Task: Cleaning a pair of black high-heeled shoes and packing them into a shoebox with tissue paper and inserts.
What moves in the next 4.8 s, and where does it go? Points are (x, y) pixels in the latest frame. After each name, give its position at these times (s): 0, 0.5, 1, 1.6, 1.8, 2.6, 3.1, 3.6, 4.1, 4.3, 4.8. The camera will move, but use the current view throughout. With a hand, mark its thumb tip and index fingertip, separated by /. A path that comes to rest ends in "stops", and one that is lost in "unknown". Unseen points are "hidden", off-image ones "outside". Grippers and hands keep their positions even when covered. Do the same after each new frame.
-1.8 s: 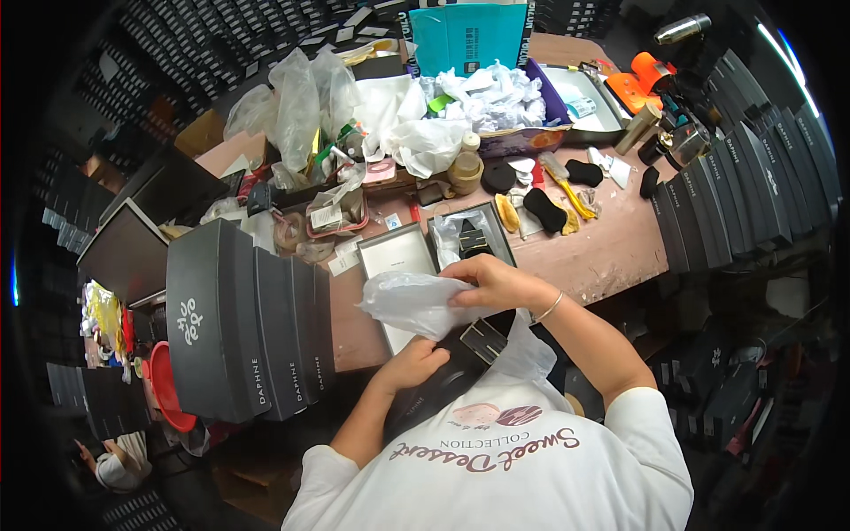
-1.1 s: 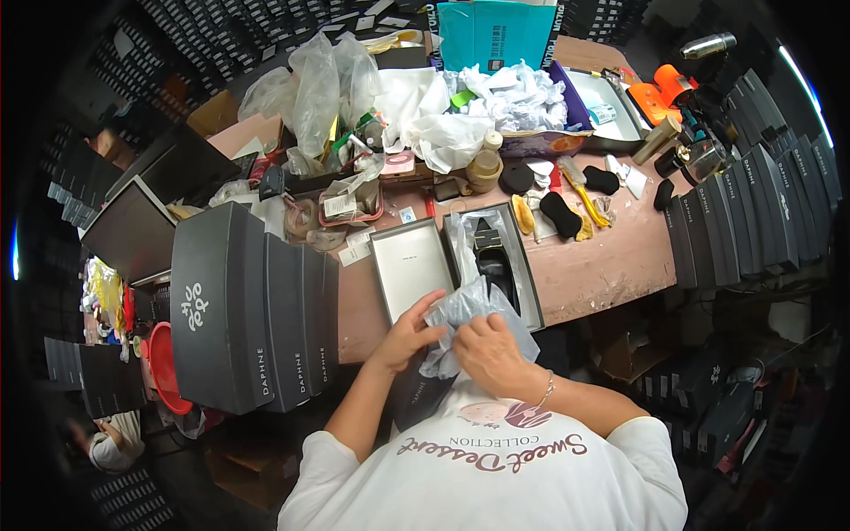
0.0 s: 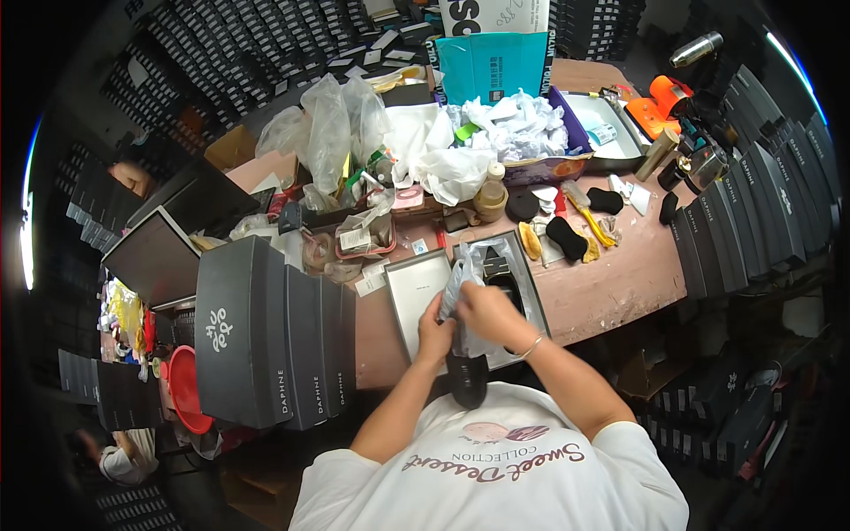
black high-heeled shoe: (466, 356) (491, 378) (481, 355) (476, 355) (471, 359) (436, 291) stops
black high-heeled shoe: (501, 280) (501, 280) (501, 280) (501, 280) (501, 280) (508, 288) (495, 306) (503, 286) (514, 280) stops
translucent plastic wrap: (461, 295) (481, 298) (471, 290) (462, 291) (450, 296) (411, 277) stops
translucent plastic wrap: (475, 254) (475, 254) (475, 254) (475, 254) (475, 254) (478, 268) (446, 245) (432, 254) (468, 288) (492, 320) (471, 328)
left hand: (452, 319)/(444, 292) (483, 314)/(474, 288) (472, 320)/(461, 280) (458, 321)/(440, 281) (451, 320)/(435, 290) (484, 315)/(470, 298) (482, 324)/(472, 306) (510, 329)/(485, 304) (468, 294)/(464, 271) (464, 324)/(469, 315) (416, 325)/(418, 321)
right hand: (464, 303)/(471, 297) (472, 351)/(471, 343) (486, 314)/(487, 278) (477, 311)/(479, 288) (468, 320)/(468, 288) (525, 327)/(520, 297) (482, 252)/(485, 205) (440, 244)/(421, 231) (470, 277)/(471, 265) (520, 318)/(516, 297) (531, 335)/(532, 319)

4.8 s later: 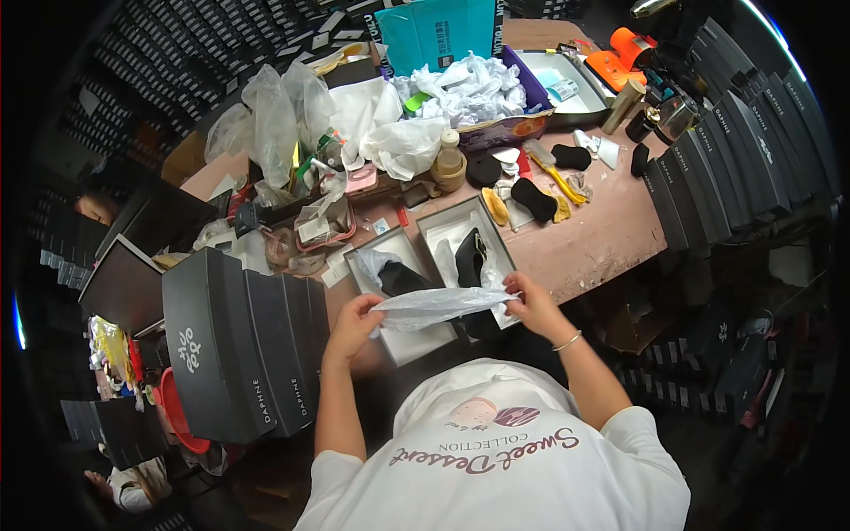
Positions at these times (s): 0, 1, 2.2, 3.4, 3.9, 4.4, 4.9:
translucent plastic wrap: (441, 307) (464, 303) (470, 305) (434, 295) (442, 298) (435, 288) (429, 292)
left hand: (385, 310)/(386, 306) (369, 305)/(370, 302) (363, 303)/(366, 302) (359, 276)/(359, 265) (392, 276)/(392, 262) (433, 284)/(429, 270) (387, 260)/(387, 252)
right hand: (505, 305)/(505, 288) (544, 279)/(547, 272) (578, 288)/(582, 287) (530, 303)/(528, 296) (472, 294)/(468, 276) (451, 274)/(464, 283) (492, 338)/(488, 325)

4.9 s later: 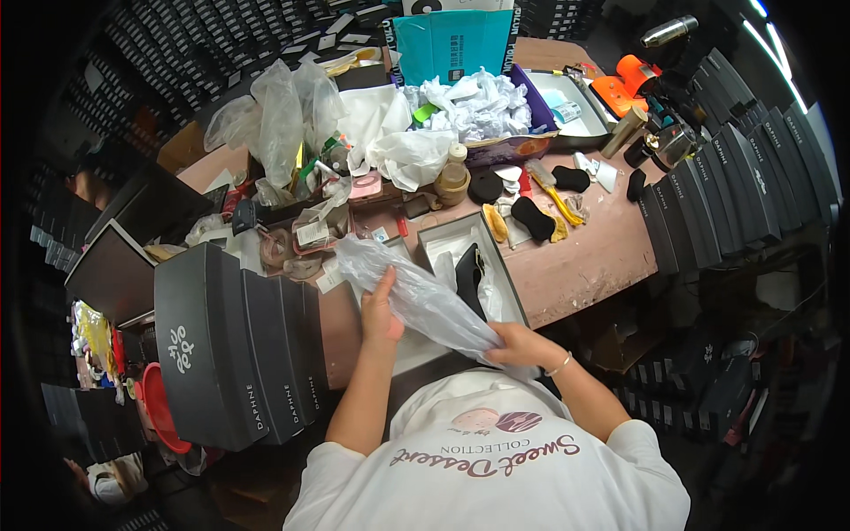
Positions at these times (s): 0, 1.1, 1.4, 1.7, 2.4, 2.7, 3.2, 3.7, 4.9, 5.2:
black high-heeled shoe: (469, 279) (469, 279) (469, 279) (469, 279) (469, 279) (484, 273) (464, 350) (457, 373) (473, 358) (485, 342)
translucent plastic wrap: (429, 304) (455, 294) (447, 297) (439, 306) (522, 274) (538, 260) (461, 242) (426, 289) (431, 305) (431, 315)
left hand: (389, 270)/(388, 261) (415, 282)/(416, 270) (401, 274)/(404, 265) (384, 268)/(388, 261) (412, 271)/(415, 262) (477, 312)/(467, 275) (430, 334)/(431, 303) (444, 319)/(446, 310) (457, 354)/(458, 323) (460, 357)/(455, 329)
right hand: (488, 353)/(484, 340) (485, 291)/(490, 293) (492, 314)/(492, 306) (537, 371)/(537, 365) (540, 279)/(538, 280) (559, 287)/(556, 279) (504, 285)/(500, 275) (491, 327)/(480, 311) (533, 255)/(533, 254) (528, 232)/(531, 212)

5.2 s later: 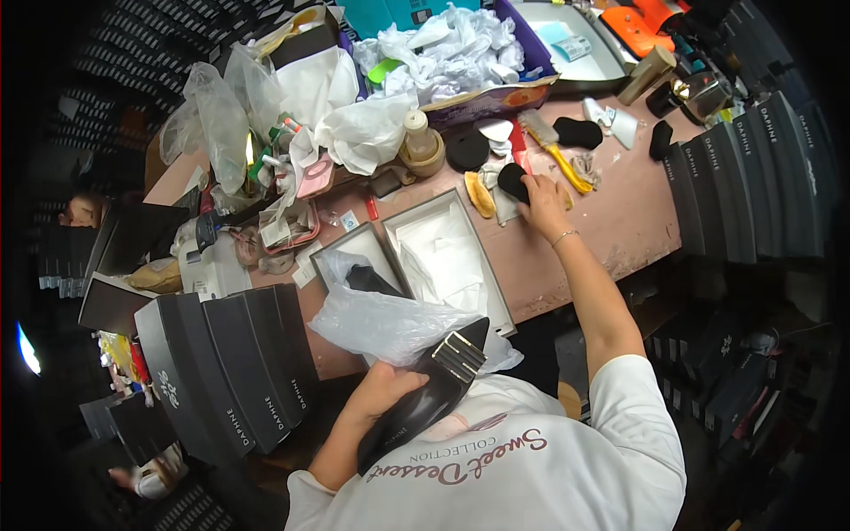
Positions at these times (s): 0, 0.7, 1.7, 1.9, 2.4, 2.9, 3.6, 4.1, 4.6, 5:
black high-heeled shoe: (428, 392) (406, 389) (358, 440) (364, 435) (354, 440) (366, 417) (413, 384) (412, 408) (414, 384) (414, 381)
translucent plastic wrap: (393, 328) (353, 317) (296, 397) (328, 396) (359, 374) (360, 367) (377, 305) (378, 341) (378, 315) (378, 312)
black polishing sponge: (519, 185) (471, 312) (536, 222) stops
left hand: (423, 378)/(424, 338) (406, 368)/(404, 326) (373, 395)/(376, 370) (385, 388)/(382, 359) (372, 346)/(365, 309) (379, 348)/(372, 306) (396, 313)/(387, 281) (404, 318)/(387, 279) stops
right hand: (524, 199)/(527, 175) (498, 328)/(474, 319) (444, 367)/(439, 352) (434, 377)/(418, 323) (405, 388)/(387, 374) (410, 341)/(401, 317) (392, 318)/(396, 309) (426, 376)/(416, 362) (414, 312)/(418, 287) (416, 303)/(420, 280)

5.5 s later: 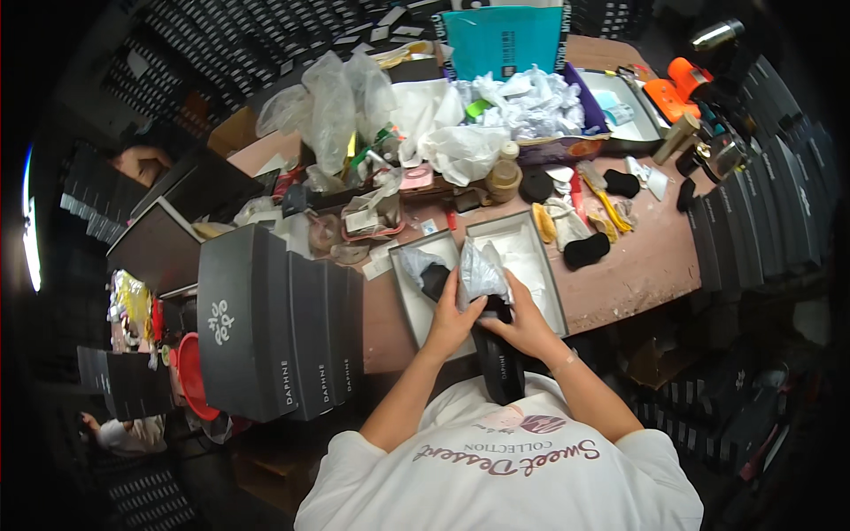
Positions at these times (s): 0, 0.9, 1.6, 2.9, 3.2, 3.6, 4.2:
black high-heeled shoe: (434, 280) (447, 320) (463, 335) (506, 272) (468, 269) (602, 279) (609, 287)
black high-heeled shoe: (497, 335) (553, 314) (525, 324) (642, 267) (643, 258) stops
translucent plastic wrap: (416, 262) (445, 267) (467, 281) (500, 223) (436, 220) (606, 228) (610, 228)
translucent plastic wrap: (481, 271) (560, 258) (520, 272) (654, 234) stops
white fabric shoe bag: (521, 259) (521, 259) (521, 259) (521, 259) (521, 259) (539, 275) (495, 233)
left hand: (485, 299)/(464, 266) (457, 326)/(478, 341) (480, 336)/(491, 347) (513, 267)/(534, 273) (470, 269)/(463, 262) (513, 293)/(507, 272) (464, 230)/(471, 224)
right hand: (497, 312)/(505, 284) (532, 331)/(519, 334) (515, 343)/(499, 350) (650, 273)/(648, 273) (561, 295)/(565, 253) (601, 340)/(595, 311) (627, 352)/(604, 324)

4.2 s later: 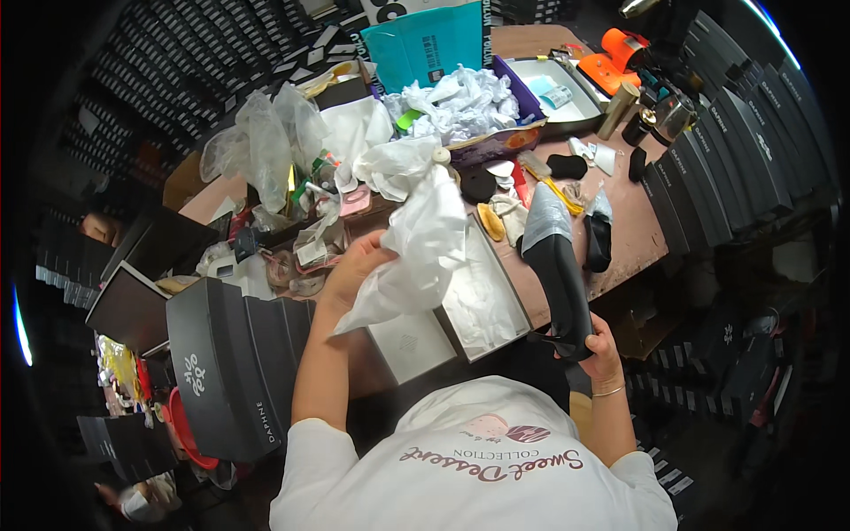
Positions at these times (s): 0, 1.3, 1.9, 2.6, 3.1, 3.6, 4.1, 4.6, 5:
black high-heeled shoe: (556, 276) (564, 271) (487, 344) (447, 300) hidden hidden hidden hidden hidden
translucent plastic wrap: (546, 216) (542, 224) (438, 320) hidden hidden hidden hidden hidden hidden
white fabric shoe bag: (414, 252) (497, 224) (475, 287) (497, 332) (482, 305) (505, 273) (565, 301) (528, 272) (537, 267)
white fabric shoe bag: (481, 303) (481, 303) (481, 303) (481, 303) (473, 295) (467, 289) (461, 283) (469, 294) (463, 299)
left hand: (401, 248)/(407, 241) (474, 244)/(468, 246) (406, 322)/(425, 293) (438, 393)/(468, 387) (437, 367)/(427, 331) (461, 353)/(422, 311) (485, 313)/(487, 301) (465, 307)/(469, 295) (421, 266)/(425, 255)
right hand: (589, 338)/(562, 313) (612, 312)/(577, 301) (544, 364)/(510, 363) (445, 333)/(443, 299) (437, 341)/(432, 321) (495, 315)/(485, 299) (566, 341)/(557, 321) (527, 302)/(529, 264) (508, 294)/(500, 288)

